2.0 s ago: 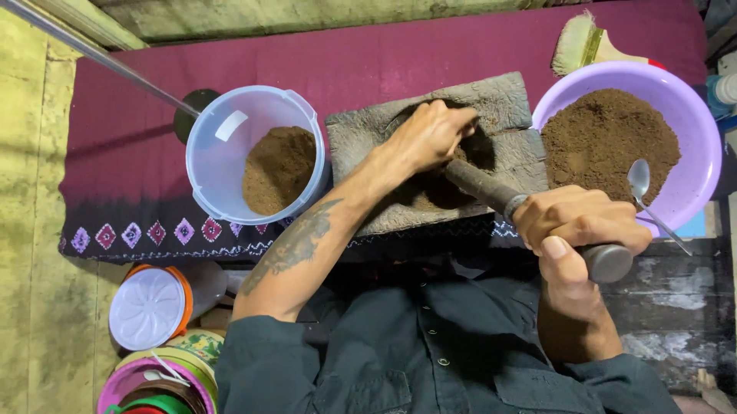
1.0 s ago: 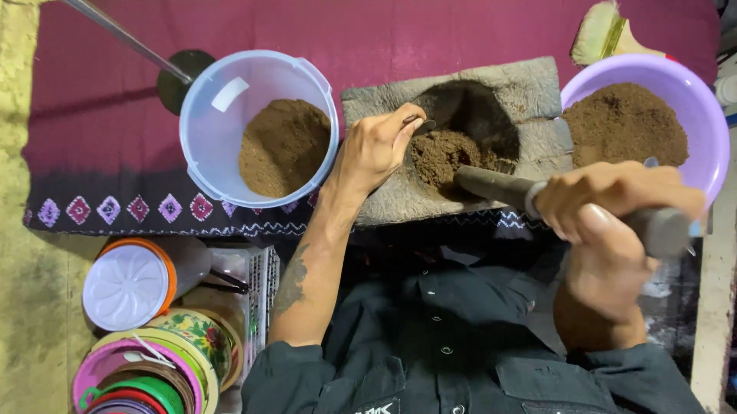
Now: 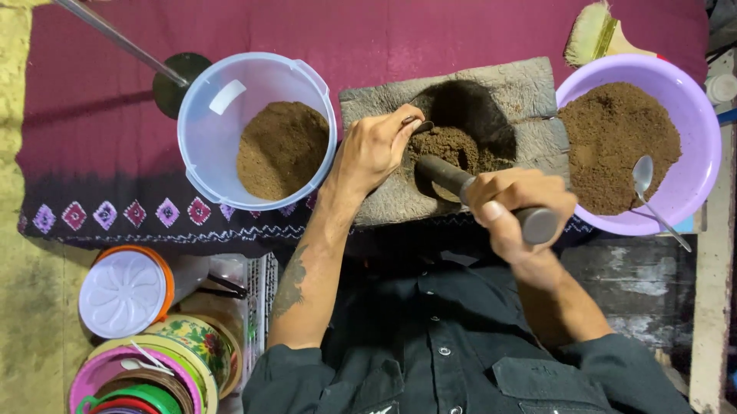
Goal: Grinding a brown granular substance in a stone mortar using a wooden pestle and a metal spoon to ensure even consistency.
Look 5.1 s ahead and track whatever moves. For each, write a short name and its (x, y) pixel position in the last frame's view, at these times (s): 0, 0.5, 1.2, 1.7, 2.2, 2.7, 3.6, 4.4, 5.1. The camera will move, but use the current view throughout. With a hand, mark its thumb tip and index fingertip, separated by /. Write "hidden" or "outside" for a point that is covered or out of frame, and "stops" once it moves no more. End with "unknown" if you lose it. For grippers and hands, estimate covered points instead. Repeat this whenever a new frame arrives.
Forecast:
dark wooden pestle: (474, 192) (469, 184) (525, 209) (559, 216) (565, 203) (528, 200) (430, 199) (398, 188) (396, 190)
metal spoon: (415, 123) (419, 122) (423, 120) (476, 124) (428, 131) (419, 129) (425, 125) (421, 130) (396, 128)
left hand: (412, 123)/(421, 118) (420, 127)/(426, 121) (416, 126)/(423, 113) (463, 129)/(471, 138) (411, 147)/(429, 129) (413, 134)/(424, 125) (418, 133)/(428, 123) (398, 135)/(415, 130) (392, 132)/(401, 136)
right hand: (481, 207)/(494, 230) (463, 199)/(480, 224) (553, 241)/(572, 257) (571, 250)/(585, 268) (586, 229)/(612, 254) (557, 216)/(569, 243) (393, 223)/(415, 239) (368, 238)/(375, 183) (405, 136)/(399, 131)

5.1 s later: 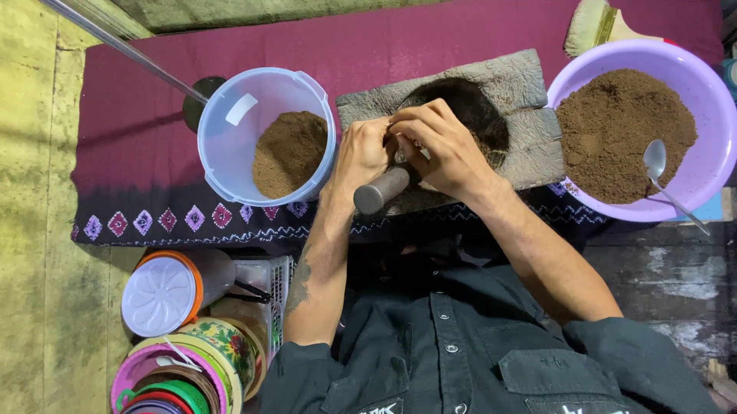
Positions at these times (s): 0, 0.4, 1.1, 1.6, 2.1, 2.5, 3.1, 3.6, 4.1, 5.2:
dark wooden pestle: (391, 184) (391, 184) (386, 176) (370, 166) (343, 182) (343, 185) (379, 174) (386, 200) (390, 196) (411, 179)
metal spoon: (394, 130) (464, 119) (472, 109) (470, 140) (456, 139) (460, 166) (472, 119) (473, 115) stops
left hand: (394, 135)/(403, 139) (346, 191)/(359, 171) (402, 165)/(390, 194) (372, 152)/(361, 177) (331, 183)/(323, 209) (322, 191)/(314, 216) (384, 167)/(369, 191) (369, 229)/(358, 249) (383, 211)/(368, 237) (431, 175)/(411, 207)
right hand: (399, 135)/(393, 131) (487, 113)/(476, 95) (505, 118)/(508, 116) (498, 151)/(501, 149) (494, 135)/(489, 132) (474, 169)/(491, 175) (497, 133)/(492, 129) (499, 134)/(496, 127) (496, 135)/(493, 124) (499, 128)/(492, 121)

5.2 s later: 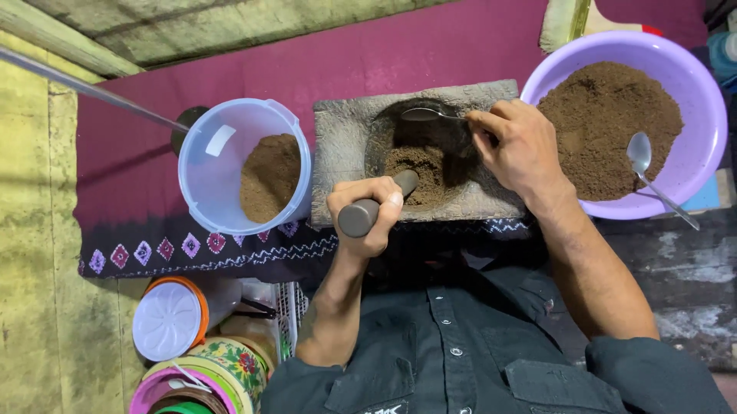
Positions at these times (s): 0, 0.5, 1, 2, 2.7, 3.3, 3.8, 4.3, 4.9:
dark wooden pestle: (382, 199) (373, 201) (361, 239) (347, 231) (353, 228) (372, 195) (394, 206) (375, 224) (365, 222)
metal spoon: (450, 117) (447, 119) (450, 118) (451, 150) (452, 138) (454, 119) stops
left hand: (401, 193)/(386, 225) (390, 195)/(379, 227) (382, 256)/(372, 287) (358, 237)/(352, 269) (366, 236)/(355, 268) (388, 191)/(372, 217) (419, 204)/(402, 233) (388, 241)/(376, 276) (389, 233)/(376, 266)
right hand: (479, 131)/(471, 125) (477, 134)/(471, 127) (480, 134)/(478, 132) (468, 162)/(482, 157) (478, 135)/(485, 136) stops

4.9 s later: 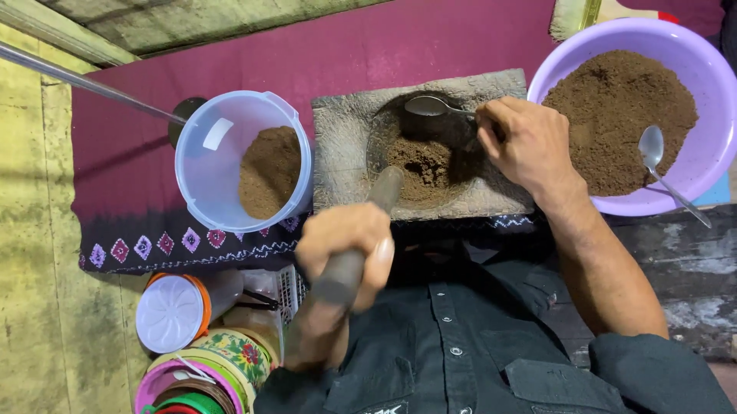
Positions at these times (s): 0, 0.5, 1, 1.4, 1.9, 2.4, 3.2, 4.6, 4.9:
dark wooden pestle: (366, 225) (377, 230) (387, 211) (411, 210) (370, 243) (366, 225) (354, 226) (390, 211) (415, 214)
metal spoon: (456, 110) (458, 112) (457, 112) (458, 110) (457, 111) (446, 135) (454, 143) (453, 124) (455, 127)
left hand: (392, 236)/(378, 269) (394, 270)/(378, 282) (406, 210)/(394, 242) (435, 214)/(422, 243) (387, 266)/(373, 296) (381, 234)/(369, 265) (366, 237)/(357, 272) (416, 223)/(402, 248) (440, 234)/(431, 257)
right hand: (486, 126)/(489, 127) (488, 119)/(487, 114) (483, 126)/(485, 123) (487, 122)/(487, 119) (487, 125)/(490, 123) (459, 134)/(464, 132) (484, 146)/(484, 141) (479, 137)/(487, 139) (482, 138)/(490, 143)

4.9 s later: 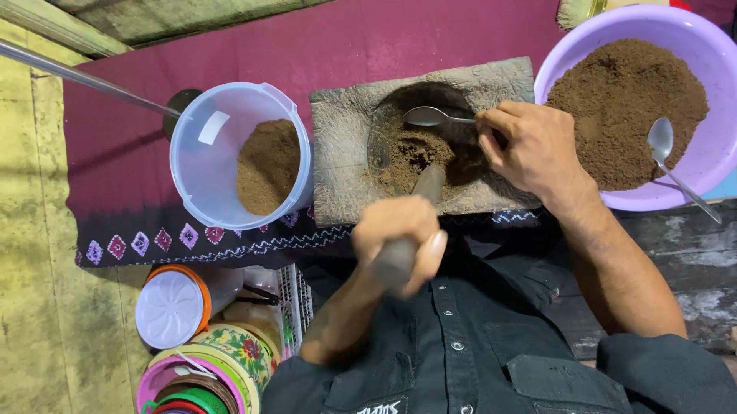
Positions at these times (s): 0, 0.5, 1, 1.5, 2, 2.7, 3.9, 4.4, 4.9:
dark wooden pestle: (415, 214) (368, 251) (373, 218) (343, 232) (345, 230) (387, 175) (412, 207) (375, 228) (362, 226)
metal spoon: (456, 120) (454, 118) (454, 122) (456, 151) (455, 142) (452, 117) (452, 114) (450, 114) (439, 129)
left hand: (440, 235)/(430, 259) (395, 288)/(376, 320) (393, 232)/(382, 260) (361, 248)/(351, 275) (362, 244)/(351, 275) (412, 167)/(392, 201) (443, 221)/(424, 248) (400, 247)/(386, 269) (378, 243)/(369, 270)
right hand: (484, 131)/(493, 137) (483, 133)/(492, 137) (468, 124)/(477, 117) (472, 162)/(486, 153) (476, 155)/(489, 143) (479, 130)/(473, 122) (479, 131)/(476, 123) (474, 130)/(481, 125) (454, 133)/(457, 130)

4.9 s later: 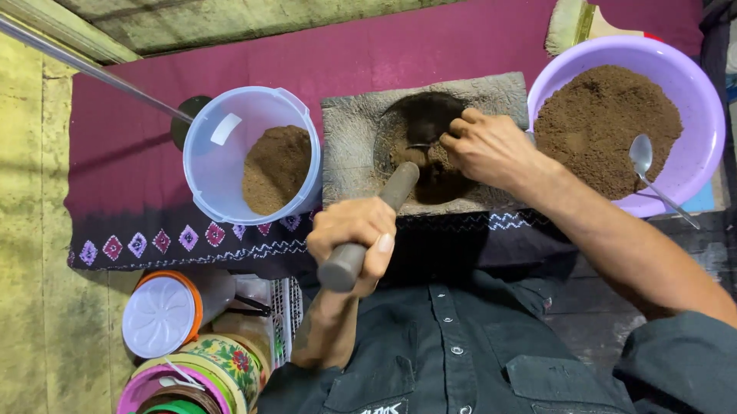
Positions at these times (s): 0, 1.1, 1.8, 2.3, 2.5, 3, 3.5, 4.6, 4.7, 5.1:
dark wooden pestle: (377, 216) (369, 218) (403, 177) (392, 210) (417, 187) (388, 217) (394, 212) (400, 199) (393, 203) (379, 219)
metal spoon: (440, 141) (449, 153) (457, 122) (458, 120) (460, 122) (457, 121) (455, 119) (463, 123) (454, 124) (452, 126)
left hand: (392, 231)/(381, 258) (384, 234)/(373, 264) (425, 173)/(407, 201) (420, 220)/(395, 263) (440, 181)/(424, 213) (422, 222)/(400, 260) (424, 219)/(401, 249) (422, 199)/(407, 226) (411, 203)/(400, 231) (394, 249)/(385, 264)
right hand: (454, 145)/(457, 143) (467, 149)/(479, 149) (491, 139)/(480, 132) (488, 136)/(480, 133) (489, 139)/(481, 133) (488, 139)/(481, 132) (484, 136)/(482, 132) (488, 136)/(491, 130) (479, 134)/(475, 124) (493, 123)/(464, 107)

